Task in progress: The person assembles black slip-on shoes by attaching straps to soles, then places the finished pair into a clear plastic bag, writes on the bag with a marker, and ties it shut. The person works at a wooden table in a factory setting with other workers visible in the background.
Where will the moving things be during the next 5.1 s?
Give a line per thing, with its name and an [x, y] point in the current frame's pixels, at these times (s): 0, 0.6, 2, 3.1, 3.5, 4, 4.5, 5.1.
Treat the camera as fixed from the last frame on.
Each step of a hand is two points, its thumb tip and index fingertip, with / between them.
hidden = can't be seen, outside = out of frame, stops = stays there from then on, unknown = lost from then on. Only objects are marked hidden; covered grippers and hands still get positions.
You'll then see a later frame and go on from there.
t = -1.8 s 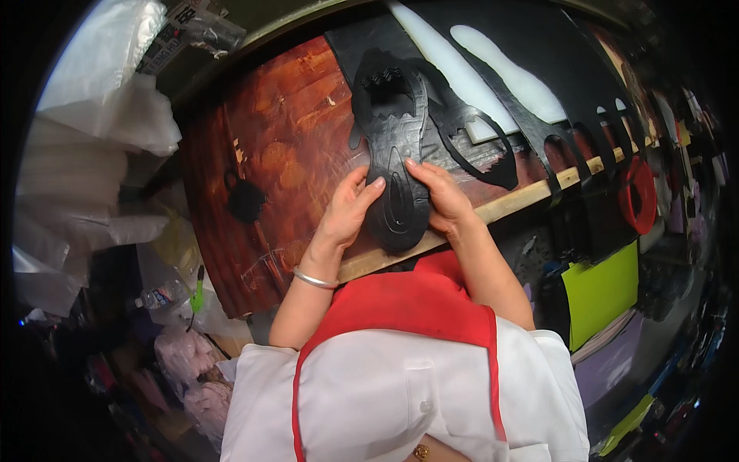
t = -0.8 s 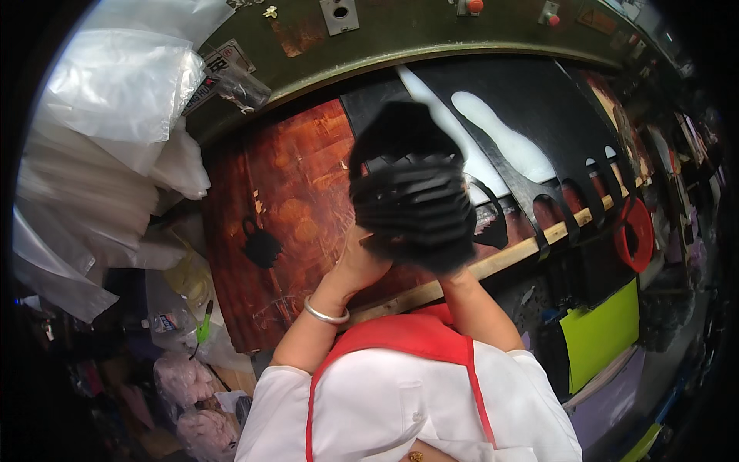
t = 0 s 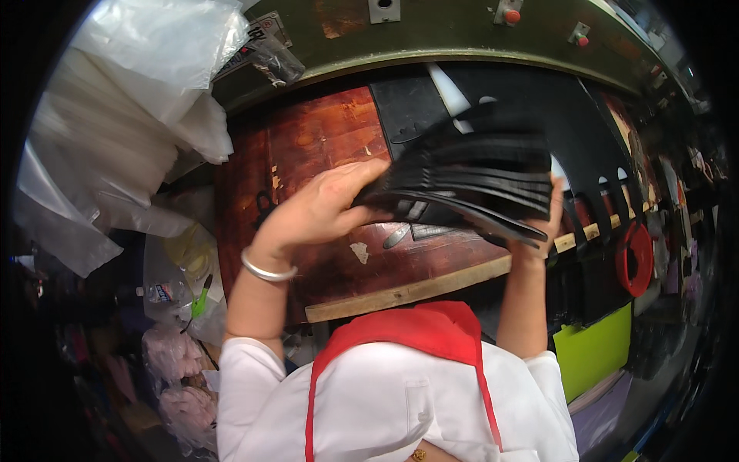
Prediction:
stack of black cut shoe pieces: [462, 191] [366, 229] [355, 219] [439, 225] [500, 239] [460, 221] [461, 230] [437, 227]
stack of black cut shoe pieces: hidden [322, 181] hidden [355, 217] stops
left hand: [377, 216]/[389, 176] [360, 218]/[375, 198] [322, 190]/[301, 179] [412, 154]/[424, 163] [411, 171]/[399, 145] [458, 193]/[461, 184] [450, 212]/[466, 210] [447, 200]/[457, 199]
right hand: [556, 185]/[522, 163] [476, 237]/[479, 225] [335, 186]/[342, 178] [458, 197]/[456, 183] [523, 211]/[527, 199] [474, 196]/[482, 182] [500, 182]/[476, 207] [463, 205]/[456, 196]

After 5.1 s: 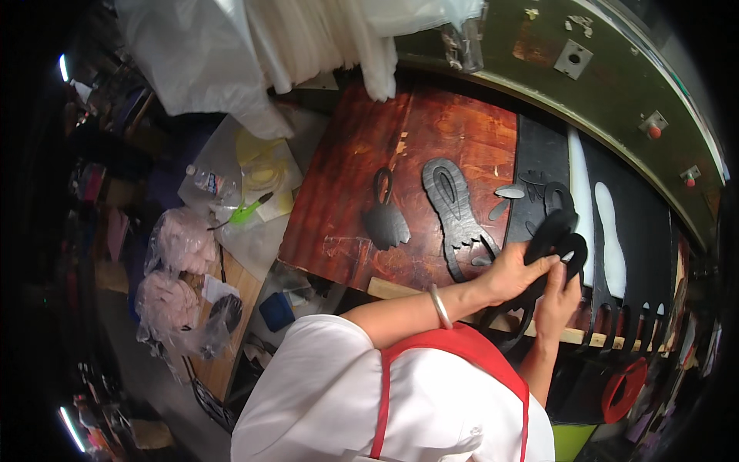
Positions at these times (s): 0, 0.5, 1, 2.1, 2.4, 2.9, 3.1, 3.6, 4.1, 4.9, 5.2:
stack of black cut shoe pieces: [531, 271] [339, 151] [247, 231] [342, 205] [340, 215] hidden hidden hidden [338, 218] stops
stack of black cut shoe pieces: [460, 222] [460, 222] [460, 222] [460, 222] [460, 222] [460, 222] [460, 222] [460, 222] [460, 222] [466, 223] [489, 206]
bunch of small black jagged cutouts: [386, 222] [386, 222] [386, 222] [471, 278] [450, 286] [534, 309] [615, 372] [656, 407] hidden hidden hidden
left hand: [555, 255]/[558, 258] [290, 169]/[347, 161] [185, 222]/[230, 193] [378, 197]/[374, 166] [373, 210]/[388, 188] [498, 309]/[522, 297] [547, 300]/[566, 286] [574, 309]/[583, 301] [528, 299]/[542, 288] [451, 214]/[448, 204] [481, 179]/[471, 181]
right hand: [561, 265]/[555, 254] [613, 304]/[590, 307] [423, 250]/[431, 238] [490, 277]/[483, 270] [457, 289]/[454, 279] [525, 316]/[525, 303] [605, 376]/[609, 367] [634, 362]/[634, 358] unknown

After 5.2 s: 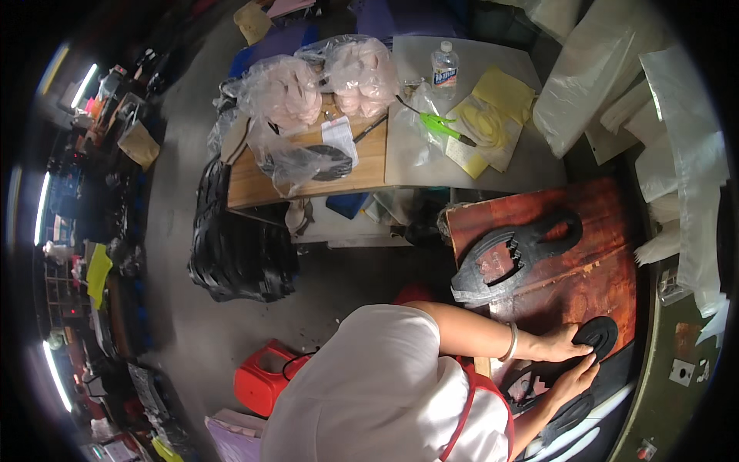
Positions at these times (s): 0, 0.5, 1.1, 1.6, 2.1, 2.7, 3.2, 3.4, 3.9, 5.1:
stack of black cut shoe pieces: [566, 364] [573, 394] [566, 398] [568, 381] [583, 405] [629, 374] [521, 255] [537, 297] [566, 303] [566, 303]
single black cut shoe piece: [548, 431] [548, 431] [548, 431] [548, 431] [548, 431] [548, 431] [548, 431] [548, 431] [548, 431] [544, 452]
bunch of black oval cutouts: hidden hidden hidden hidden hidden outside outside [527, 413] [516, 374] hidden
left hand: [586, 348]/[578, 336] [592, 386]/[601, 373] [595, 377]/[593, 370] [580, 338]/[572, 341] [583, 371]/[584, 377] [629, 280]/[627, 285] [550, 201]/[548, 185] [566, 253]/[576, 242] [571, 357]/[588, 351] [556, 441]/[569, 433]
right hand: [592, 355]/[592, 355] [593, 384]/[599, 377] [596, 380]/[599, 373] [581, 392]/[589, 393] [592, 375]/[574, 377] [536, 461]/[535, 457] [523, 461]/[517, 460] [514, 419]/[515, 419] [513, 381]/[520, 379] outside

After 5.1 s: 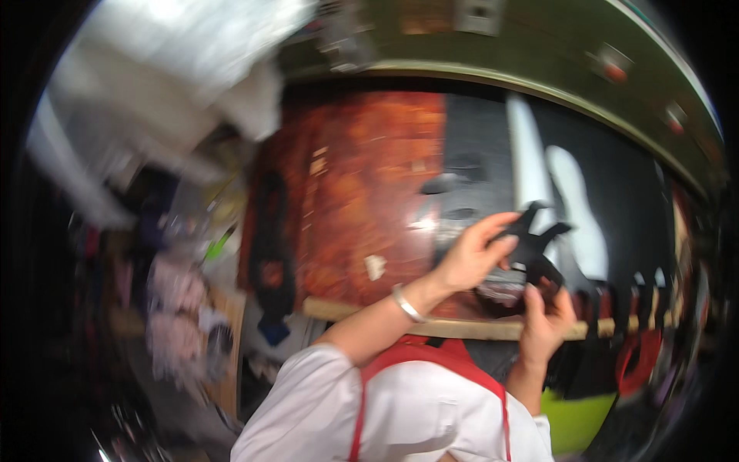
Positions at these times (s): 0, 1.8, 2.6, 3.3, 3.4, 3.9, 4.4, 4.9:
single black cut shoe piece: [529, 254] [643, 402] hidden hidden hidden hidden hidden hidden
large black sheet with sole-shaped holes: [606, 214] [606, 214] [606, 214] [611, 211] [611, 215] [575, 339] [494, 404] [430, 455]
left hand: [506, 242]/[512, 215] [423, 162]/[413, 146] [393, 220]/[397, 204] [285, 267]/[287, 255] [290, 263]/[294, 250] [487, 323]/[509, 302] [534, 359]/[553, 354] outside
right hand: [527, 290]/[538, 272] [649, 410]/[646, 403] [608, 351]/[607, 346] [548, 301]/[563, 307] [565, 298]/[570, 308] outside outside outside

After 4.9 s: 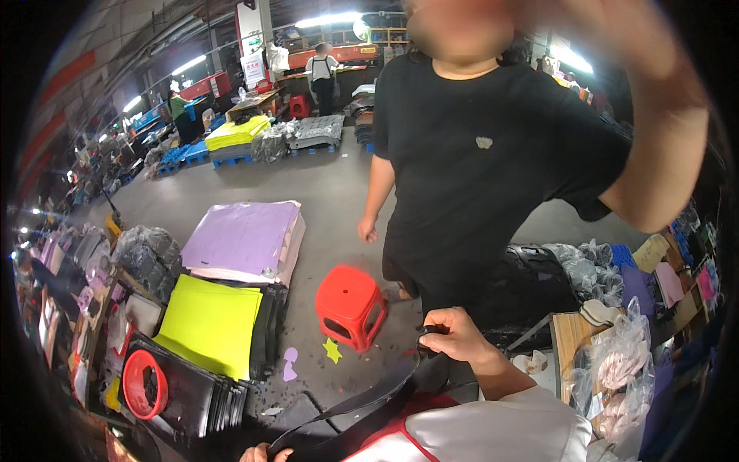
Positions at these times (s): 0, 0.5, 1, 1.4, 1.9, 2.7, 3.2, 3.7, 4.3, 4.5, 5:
large black sheet with sole-shaped holes: [352, 410] [359, 364] [345, 386] [319, 409] [325, 372] [287, 319] [236, 252] [245, 241] stops
left hand: [287, 450]/[266, 446] [290, 402]/[270, 399] [269, 401]/[248, 394] [242, 410]/[219, 412] [222, 364]/[202, 368] [189, 245]/[179, 255] [178, 157]/[174, 156] [262, 357]/[262, 362] [271, 336]/[269, 339] [276, 333]/[274, 336] [270, 323]/[272, 327]
right hand: [421, 341]/[435, 341] [425, 309]/[434, 311] [404, 309]/[411, 314] [379, 319]/[386, 322] [379, 300]/[380, 295] [355, 228]/[349, 222] [279, 153]/[284, 153] [320, 320]/[329, 313] [304, 358]/[322, 362] [316, 357]/[329, 364] [355, 347]/[354, 351]

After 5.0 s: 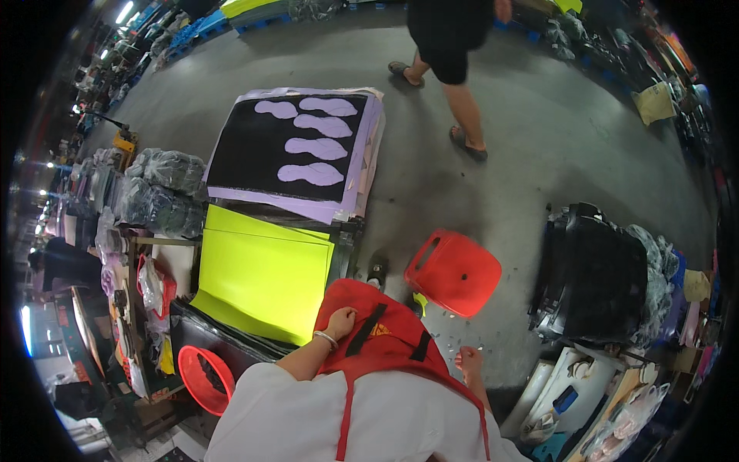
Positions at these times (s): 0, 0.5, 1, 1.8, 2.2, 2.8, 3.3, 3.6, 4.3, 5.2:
left hand: [355, 311]/[356, 311] [347, 303]/[346, 305] [363, 312]/[355, 300] [364, 320]/[360, 313] [368, 315]/[363, 310] [359, 280]/[360, 276] [445, 344]/[446, 340] [446, 340]/[445, 336] outside outside
right hand: [460, 347]/[457, 350] [440, 325]/[447, 325] [460, 260]/[484, 258] [454, 260]/[476, 256] [452, 261]/[474, 260] [452, 263]/[465, 260] [379, 435]/[377, 435] [402, 431]/[399, 428] outside outside

